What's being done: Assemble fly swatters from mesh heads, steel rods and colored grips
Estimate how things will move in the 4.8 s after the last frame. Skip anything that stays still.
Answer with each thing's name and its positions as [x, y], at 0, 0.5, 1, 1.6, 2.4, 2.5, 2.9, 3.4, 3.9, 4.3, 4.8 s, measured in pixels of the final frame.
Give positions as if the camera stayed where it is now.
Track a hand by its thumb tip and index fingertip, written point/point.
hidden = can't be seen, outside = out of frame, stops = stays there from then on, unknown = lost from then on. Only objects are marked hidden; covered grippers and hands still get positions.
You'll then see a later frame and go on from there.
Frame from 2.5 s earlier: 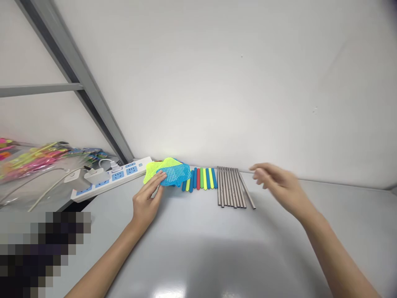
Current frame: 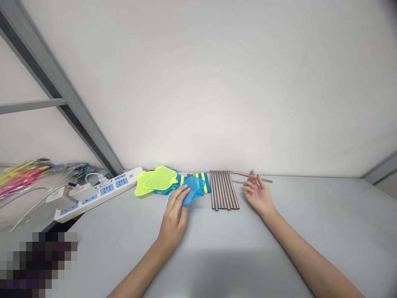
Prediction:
blue mesh swatter head: [191, 190] [185, 185] [185, 185] [187, 186] [188, 187] [188, 187] [184, 185] [186, 185] stops
steel rod: [251, 176] [243, 184] [246, 187] [243, 190] [234, 193] [234, 193] [235, 193] stops
left hand: [184, 206]/[191, 190] [184, 203]/[187, 185] [188, 203]/[189, 184] [190, 204]/[189, 184] [191, 205]/[192, 186] [191, 205]/[193, 187] [189, 207]/[202, 194] [189, 210]/[204, 199] [190, 210]/[204, 198] [196, 212]/[207, 200] [198, 215]/[209, 203]
right hand: [257, 175]/[255, 172] [248, 180]/[243, 182] [244, 182]/[235, 181] [240, 186]/[236, 188] [242, 184]/[228, 188] [241, 184]/[227, 188] [242, 184]/[229, 189] [243, 182]/[232, 190] [241, 183]/[231, 189] stops

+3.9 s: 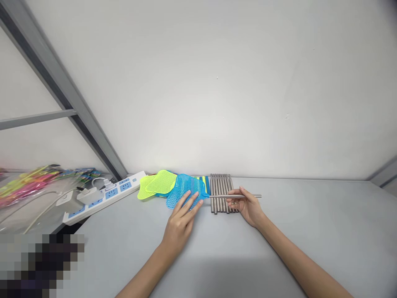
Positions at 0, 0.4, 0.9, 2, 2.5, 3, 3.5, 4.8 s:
blue mesh swatter head: [185, 190] [185, 190] [187, 191] [189, 208] [205, 224] [211, 232] stops
steel rod: [235, 196] [236, 196] [236, 195] [237, 197] [247, 198] [252, 187] [251, 185] [247, 187]
left hand: [191, 214]/[204, 202] [196, 216]/[206, 203] [198, 219]/[208, 206] [180, 199]/[184, 193] [208, 220]/[207, 209] [212, 228]/[218, 227] stops
right hand: [240, 187]/[230, 192] [238, 190]/[229, 193] [239, 189]/[230, 192] [240, 190]/[231, 195] [241, 188]/[234, 199] [241, 178]/[228, 192] [237, 180]/[224, 192] [233, 186]/[224, 186]

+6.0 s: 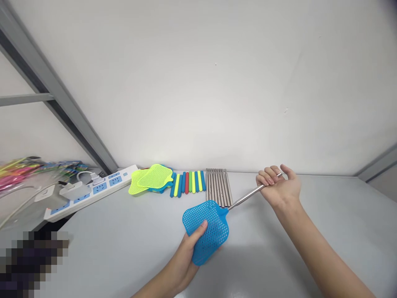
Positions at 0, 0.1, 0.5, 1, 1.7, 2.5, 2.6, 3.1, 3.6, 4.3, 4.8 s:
right hand: [281, 167]/[283, 177] [281, 167]/[282, 178] [275, 170]/[278, 182] [273, 172]/[275, 184] [274, 171]/[276, 182] [270, 173]/[273, 181] [270, 172]/[273, 181] [271, 171]/[274, 180] [273, 171]/[274, 179] [274, 173]/[275, 184] [272, 172]/[274, 184]

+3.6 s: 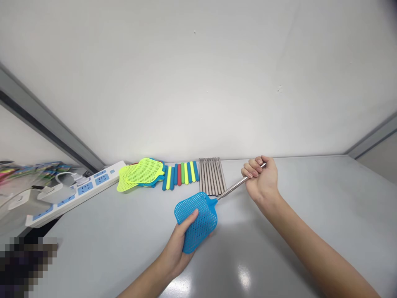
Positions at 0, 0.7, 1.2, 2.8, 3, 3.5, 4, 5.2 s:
blue mesh swatter head: [196, 220] [196, 222] [196, 223] hidden [191, 232] [191, 226] [190, 227] [191, 223]
steel rod: [242, 181] [241, 183] [241, 182] [236, 190] [236, 185] [235, 185] [235, 184] [237, 180]
right hand: [262, 157]/[263, 165] [262, 159]/[264, 170] [261, 159]/[263, 171] [242, 157]/[251, 172] [245, 157]/[252, 172] [244, 160]/[250, 175] [243, 157]/[250, 174] [250, 154]/[249, 167]

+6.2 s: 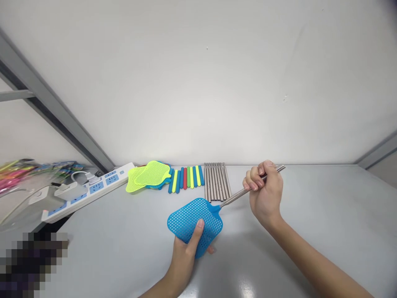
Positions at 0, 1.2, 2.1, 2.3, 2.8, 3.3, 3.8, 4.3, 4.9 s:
blue mesh swatter head: [197, 225] [197, 233] [197, 231] [198, 229] [199, 229] [199, 227] [199, 227] [199, 227] [199, 222]
steel rod: [251, 187] [254, 192] [250, 193] [251, 193] [254, 191] [253, 190] [260, 192] [265, 198] [256, 195]
left hand: [201, 223]/[207, 239] [205, 232]/[206, 244] [208, 229]/[207, 245] [207, 229]/[205, 239] [205, 226]/[206, 236] [206, 222]/[206, 231] [203, 223]/[204, 226] [202, 220]/[202, 215] [198, 211]/[204, 205]
right hand: [267, 162]/[263, 177] [248, 175]/[251, 188] [245, 176]/[247, 189] [249, 175]/[248, 191] [249, 175]/[248, 188] [249, 175]/[248, 189] [253, 178]/[249, 194] [255, 185]/[250, 203] [248, 182]/[243, 200]

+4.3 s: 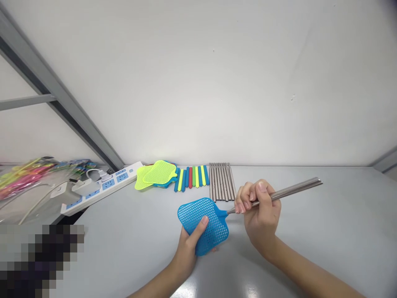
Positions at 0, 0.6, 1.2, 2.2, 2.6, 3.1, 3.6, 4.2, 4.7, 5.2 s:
blue mesh swatter head: [203, 224] [203, 220] [202, 218] [201, 216] [201, 215] [208, 212] [223, 219] [230, 239] [229, 236] [236, 222]
steel rod: [270, 197] [261, 194] [258, 191] [252, 187] [252, 186] [259, 179] [276, 176] [266, 182] [269, 179] [282, 173]
left hand: [206, 217]/[207, 213] [203, 209]/[209, 203] [201, 206]/[207, 203] [200, 204]/[205, 200] [200, 203]/[205, 200] [201, 205]/[209, 201] [215, 220]/[219, 235] [228, 251]/[222, 261] [226, 245]/[224, 256] [218, 226]/[224, 246]
right hand: [259, 184]/[254, 202] [252, 182]/[248, 199] [250, 179]/[246, 195] [249, 175]/[247, 187] [248, 175]/[246, 187] [261, 165]/[257, 178] [286, 145]/[287, 160] [270, 150]/[277, 170] [273, 147]/[280, 166] [285, 144]/[295, 158]

